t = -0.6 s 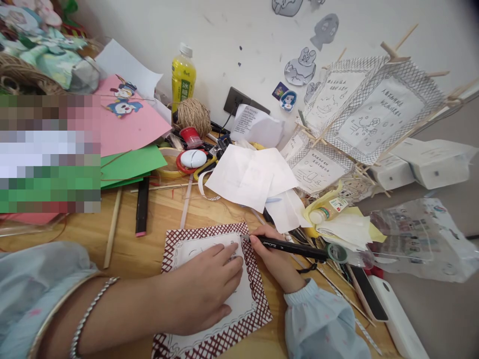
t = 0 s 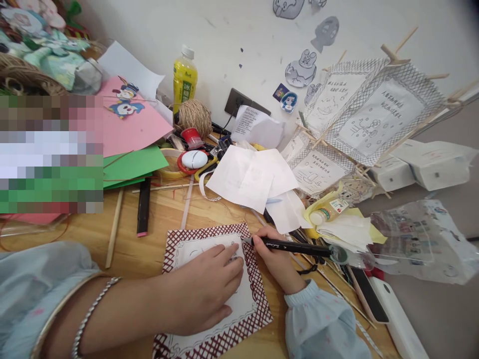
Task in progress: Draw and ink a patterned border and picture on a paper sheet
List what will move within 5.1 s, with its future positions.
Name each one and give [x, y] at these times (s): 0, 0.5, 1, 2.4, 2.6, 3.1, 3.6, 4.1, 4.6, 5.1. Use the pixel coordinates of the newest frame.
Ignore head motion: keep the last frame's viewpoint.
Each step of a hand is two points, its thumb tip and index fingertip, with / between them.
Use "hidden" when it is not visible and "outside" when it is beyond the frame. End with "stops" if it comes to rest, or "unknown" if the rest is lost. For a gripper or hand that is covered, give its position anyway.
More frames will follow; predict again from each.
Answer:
paper sheet with red crosshatched border: [213, 294] [213, 294] [211, 279] [211, 289] [211, 289] [211, 289] [211, 289] [213, 287] [221, 264] [231, 238]
black marker pen: [290, 246] [294, 242] [309, 242] [285, 243] [285, 242] [287, 240] [286, 239] [299, 232] [302, 243] [298, 235]
left hand: [237, 311]/[242, 274] [238, 308]/[243, 275] [223, 247]/[222, 229] [230, 268]/[237, 254] [231, 268]/[237, 254] [229, 267]/[235, 253] [229, 267]/[235, 253] [225, 250]/[232, 230] [223, 224]/[213, 227] [231, 206]/[224, 200]
right hand: [253, 236]/[253, 245] [260, 232]/[261, 244] [283, 219]/[277, 221] [255, 233]/[260, 248] [256, 234]/[262, 248] [257, 235]/[262, 249] [257, 238]/[261, 251] [271, 222]/[268, 232] [287, 213]/[279, 206] [279, 216]/[284, 202]

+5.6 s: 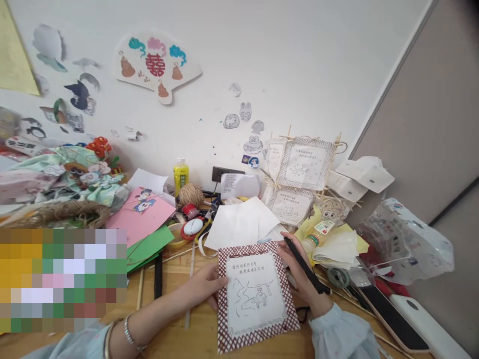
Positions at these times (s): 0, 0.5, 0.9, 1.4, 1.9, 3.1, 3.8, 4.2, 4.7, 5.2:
paper sheet with red crosshatched border: [254, 295] [260, 307] [254, 311] stops
black marker pen: [302, 263] [286, 269] [272, 275] [263, 283] [263, 285] [267, 285] [269, 289] [270, 291] stops
left hand: [234, 279]/[234, 267] [230, 311]/[239, 268] [234, 304]/[238, 267] [232, 299]/[235, 268] [231, 299]/[236, 268] [233, 300]/[235, 268] [234, 311]/[234, 268] [231, 301]/[235, 269] unknown

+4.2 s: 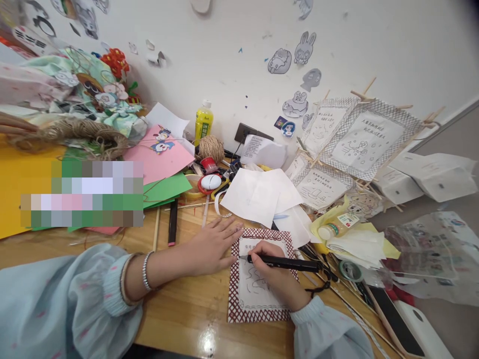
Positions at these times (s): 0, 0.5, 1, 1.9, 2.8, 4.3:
black marker pen: [281, 262] [281, 264] [283, 265] [283, 267] [283, 270] [279, 272]
right hand: [251, 254]/[251, 261] [252, 256]/[251, 264] [253, 259]/[255, 269] [253, 262]/[255, 273] [253, 268]/[257, 281] [249, 278]/[256, 292]

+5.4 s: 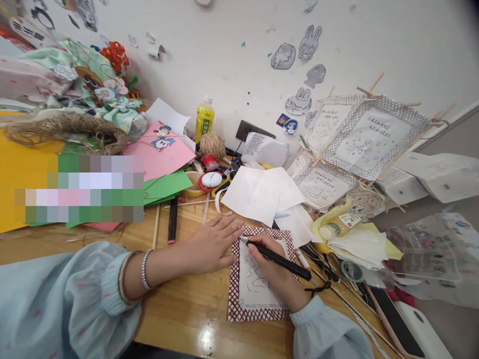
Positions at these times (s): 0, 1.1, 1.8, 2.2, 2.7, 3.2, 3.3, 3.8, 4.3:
black marker pen: [276, 258] [279, 259] [281, 259] [283, 259] [283, 260] stops
right hand: [251, 245]/[248, 243] [253, 247]/[250, 251] [254, 248]/[253, 256] [255, 250]/[255, 260] [255, 253]/[255, 263] [255, 254]/[257, 267] [256, 255]/[258, 267] stops

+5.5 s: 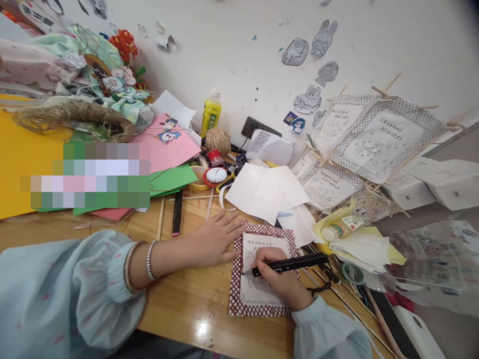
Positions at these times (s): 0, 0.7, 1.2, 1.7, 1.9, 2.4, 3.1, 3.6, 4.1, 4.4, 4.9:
paper sheet with red crosshatched border: [263, 270] [263, 270] [263, 270] [263, 270] [263, 270] [267, 270] [253, 263] [267, 261] [274, 266] stops
black marker pen: [287, 265] [287, 265] [286, 265] [284, 267] [283, 269] [319, 257] [305, 249] [328, 266] [281, 256] [282, 261] [282, 260]
left hand: [240, 254]/[247, 226] [240, 253]/[247, 226] [240, 254]/[247, 226] [240, 254]/[247, 226] [240, 254]/[248, 226] [242, 238]/[255, 222] [236, 220]/[248, 193] [234, 241]/[258, 240] [236, 253]/[262, 241] [236, 257]/[263, 237] [235, 258]/[265, 235]
right hand: [257, 260]/[258, 274] [257, 262]/[259, 275] [255, 264]/[258, 277] [252, 266]/[258, 282] [252, 269]/[259, 284] [292, 235]/[287, 232] [289, 228]/[290, 219] [313, 229]/[310, 220] [252, 251]/[258, 260] [253, 253]/[257, 263] [254, 255]/[260, 266]

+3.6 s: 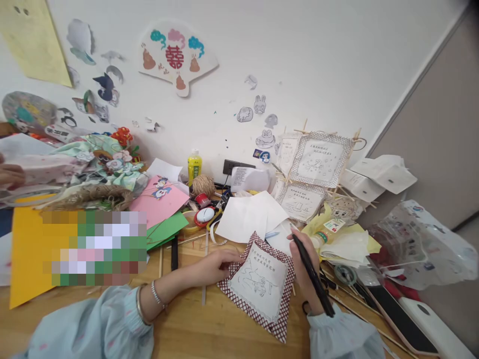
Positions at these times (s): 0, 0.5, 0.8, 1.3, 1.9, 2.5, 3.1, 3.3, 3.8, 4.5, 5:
paper sheet with red crosshatched border: [259, 283] [265, 287] [265, 286] [264, 286] [264, 286] [264, 286] [259, 270] stops
black marker pen: [311, 272] [272, 275] [274, 280] [274, 279] [278, 276] [278, 276] [277, 276] [278, 276] [281, 273] stops
left hand: [230, 274]/[251, 267] [234, 285]/[255, 266] [234, 289]/[255, 263] [234, 290]/[255, 260] [237, 290]/[256, 262] [235, 290]/[256, 261] [235, 277]/[249, 247] [236, 281]/[248, 247] stops
right hand: [291, 242]/[288, 235] [247, 278]/[252, 286] [248, 280]/[253, 290] [250, 282]/[256, 291] [254, 283]/[260, 291] [256, 286]/[262, 294] [253, 276]/[258, 285] [254, 276]/[259, 286] [257, 277]/[262, 286] [260, 279]/[265, 287] [262, 282]/[268, 287]

